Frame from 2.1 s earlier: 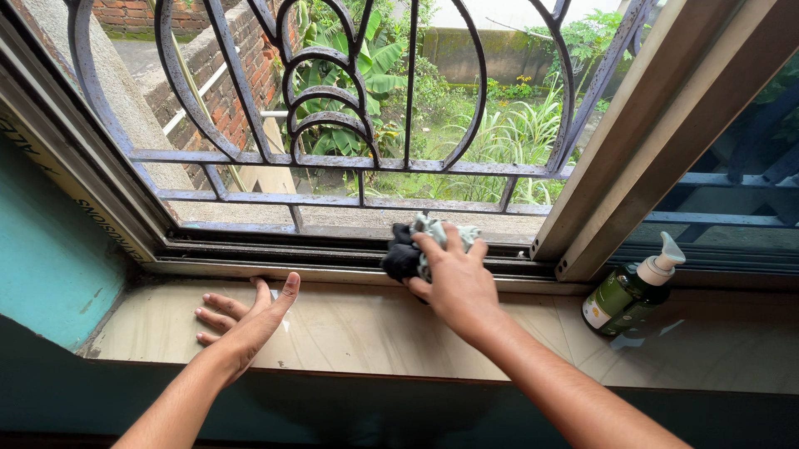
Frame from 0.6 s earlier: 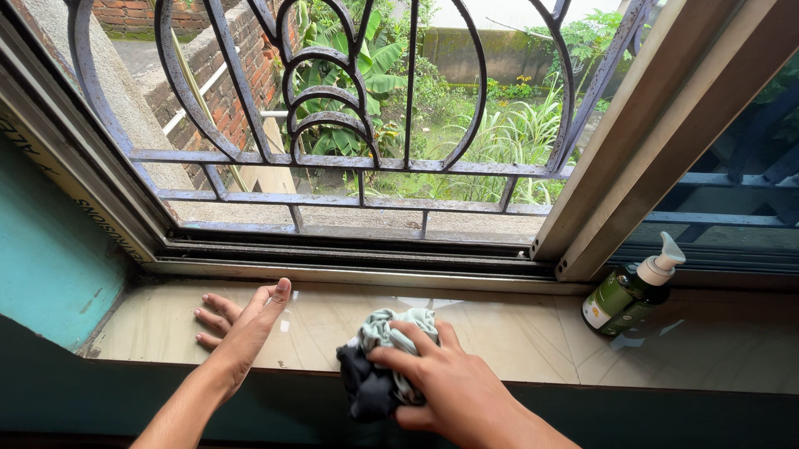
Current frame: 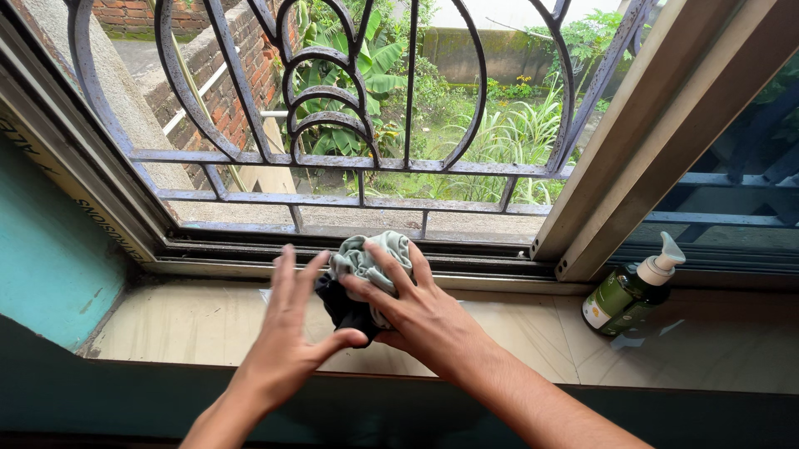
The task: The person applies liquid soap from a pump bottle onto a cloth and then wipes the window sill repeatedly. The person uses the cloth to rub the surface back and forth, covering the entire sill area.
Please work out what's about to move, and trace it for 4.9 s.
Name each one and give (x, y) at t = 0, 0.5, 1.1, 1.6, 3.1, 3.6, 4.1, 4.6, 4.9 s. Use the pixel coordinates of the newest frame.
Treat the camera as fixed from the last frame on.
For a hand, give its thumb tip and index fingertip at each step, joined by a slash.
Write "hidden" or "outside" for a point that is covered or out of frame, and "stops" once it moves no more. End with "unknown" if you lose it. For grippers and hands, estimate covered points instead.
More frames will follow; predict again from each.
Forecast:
mint, grey and black cloth: (365, 282) (395, 305) (298, 312) (237, 318) (242, 316) (309, 281) (222, 279) (325, 286) (210, 277)
left hand: (362, 340)/(324, 252) (406, 361)/(424, 281) (334, 352)/(309, 281) (273, 344)/(252, 281) (267, 299)/(253, 264) (328, 320)/(322, 250) (243, 321)/(234, 252) (333, 332)/(336, 262) (226, 320)/(218, 249)
right hand: (379, 345)/(347, 276) (464, 361)/(444, 288) (441, 351)/(447, 319) (442, 341)/(447, 326) (470, 347)/(443, 316) (475, 361)/(442, 313) stops

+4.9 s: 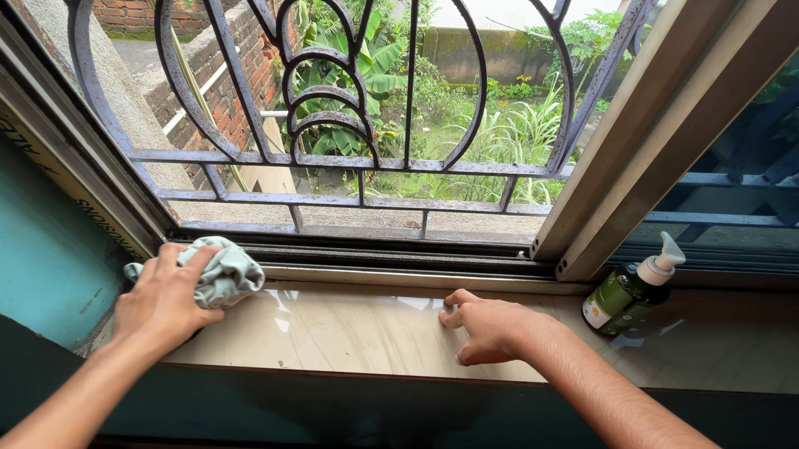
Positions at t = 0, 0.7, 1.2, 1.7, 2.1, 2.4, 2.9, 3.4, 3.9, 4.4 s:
mint, grey and black cloth: (210, 277) (173, 284) (331, 295) (212, 276) (268, 281) (310, 235) (259, 255) (392, 266) (341, 262) (424, 286)
left hand: (225, 320)/(218, 248) (197, 320)/(189, 245) (331, 342)/(342, 272) (213, 317)/(222, 245) (270, 316)/(284, 244) (310, 271)/(315, 195) (264, 291)/(275, 219) (378, 301)/(395, 241) (341, 304)/(345, 238) (452, 316)/(389, 239)
right hand: (471, 361)/(443, 316) (451, 367)/(443, 315) (448, 364)/(446, 317) (451, 370)/(444, 315) (453, 371)/(444, 314) (454, 373)/(445, 313) (459, 376)/(443, 313) (457, 376)/(442, 316) (441, 323)/(434, 277) (415, 342)/(409, 243)

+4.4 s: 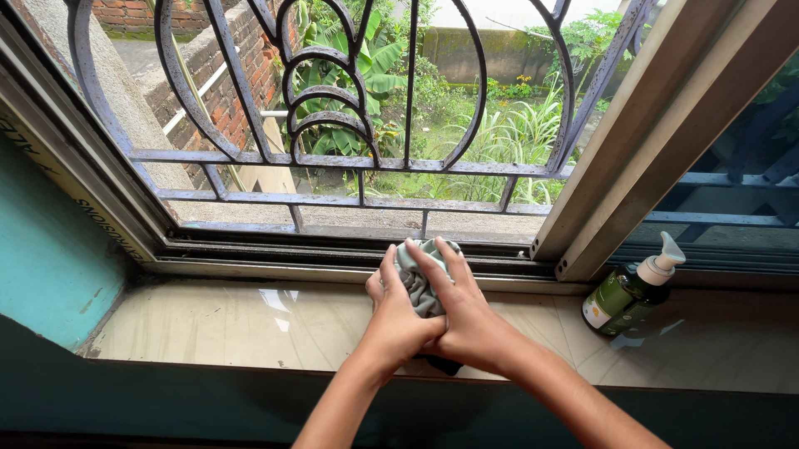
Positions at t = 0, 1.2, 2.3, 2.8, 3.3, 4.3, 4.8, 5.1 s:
mint, grey and black cloth: (424, 287) (389, 351) (358, 336) (374, 343) (383, 347) (400, 336) (370, 332) (456, 336)
left hand: (452, 316)/(389, 239) (348, 323)/(288, 251) (288, 340)/(230, 294) stops
right hand: (415, 342)/(409, 244) (411, 394)/(366, 317) (381, 374)/(327, 312) (397, 383)/(346, 314) (395, 392)/(360, 309) (402, 373)/(388, 286) (377, 373)/(368, 290) (462, 368)/(444, 285)

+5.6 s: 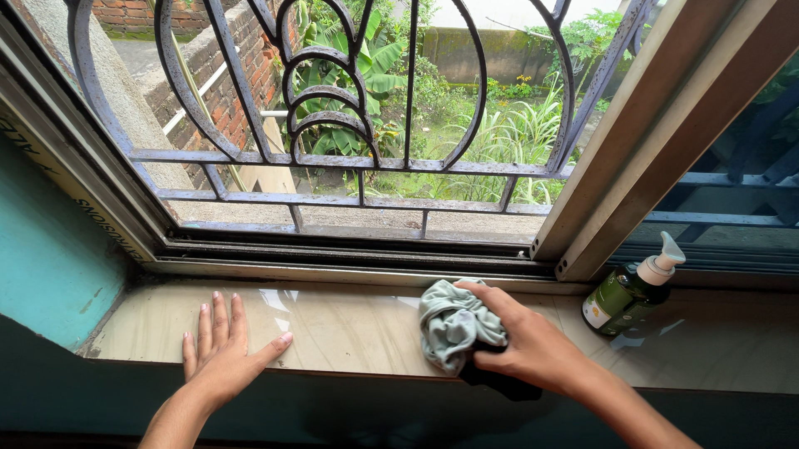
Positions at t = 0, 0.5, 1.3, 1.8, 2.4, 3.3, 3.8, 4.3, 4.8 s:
mint, grey and black cloth: (467, 334) (479, 331) (438, 331) (495, 284) (495, 307) (457, 332) (474, 338) (477, 335) (475, 287)
right hand: (476, 358)/(460, 281) (483, 358)/(468, 279) (449, 364)/(420, 288) (531, 270)/(490, 273) (527, 315)/(495, 316) (495, 291)/(466, 311) (510, 285)/(467, 314) (513, 291)/(478, 315) (457, 313)/(481, 280)

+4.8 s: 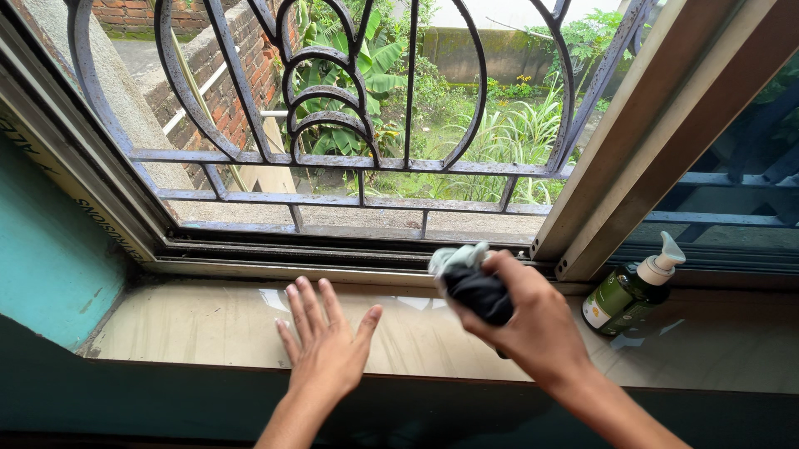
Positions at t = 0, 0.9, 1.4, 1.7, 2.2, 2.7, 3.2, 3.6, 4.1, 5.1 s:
mint, grey and black cloth: (474, 287) (466, 317) (440, 328) (393, 317) (386, 309) (415, 321) (440, 346) (400, 354) (407, 327) (427, 331)
left hand: (378, 308)/(322, 280) (373, 343)/(311, 295) (363, 343)/(312, 294) (360, 343)/(311, 293) (352, 317)/(313, 294) (351, 312)/(311, 293) (353, 313)/(313, 293) (352, 313)/(312, 292) (349, 313)/(311, 293) (378, 327)/(344, 287)
right hand: (457, 313)/(481, 279) (448, 342)/(459, 301) (424, 363)/(430, 321) (384, 355)/(388, 312) (373, 344)/(378, 302) (409, 359)/(411, 318) (434, 382)/(433, 340) (399, 389)/(398, 341) (392, 365)/(402, 319) (424, 342)/(432, 321)

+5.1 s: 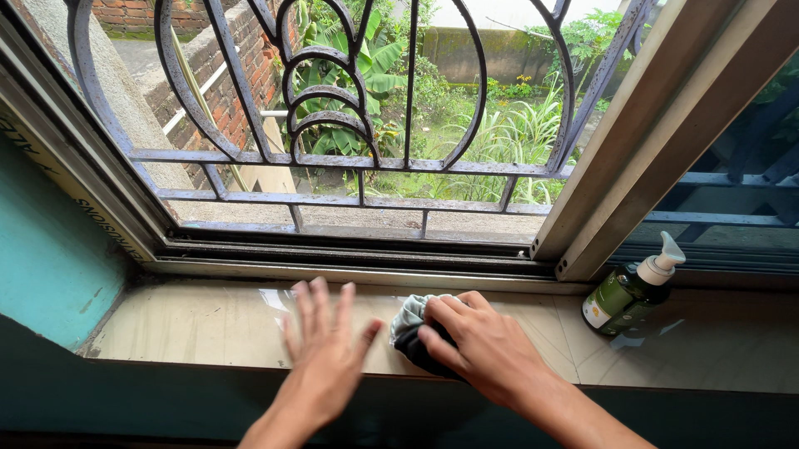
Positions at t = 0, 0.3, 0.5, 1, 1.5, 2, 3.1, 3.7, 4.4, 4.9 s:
mint, grey and black cloth: (427, 332) (429, 332) (443, 337) (452, 340) (460, 341) (219, 312) (240, 303) (260, 298) (177, 315) (260, 316)
left hand: (378, 327)/(344, 287) (497, 420)/(454, 276) (480, 407)/(472, 270) (496, 408)/(471, 264) (491, 394)/(469, 267) (270, 317)/(220, 286) (286, 301)/(225, 285) (294, 322)/(254, 272) (216, 304)/(149, 286) (286, 330)/(231, 291)
right hand: (424, 343)/(432, 321) (439, 325)/(440, 301) (449, 313)/(443, 294) (468, 312)/(465, 289) (482, 303)/(472, 296) (458, 345)/(459, 328) (444, 356)/(446, 311) (445, 357)/(446, 311) (442, 358)/(444, 309) (440, 358)/(439, 299)

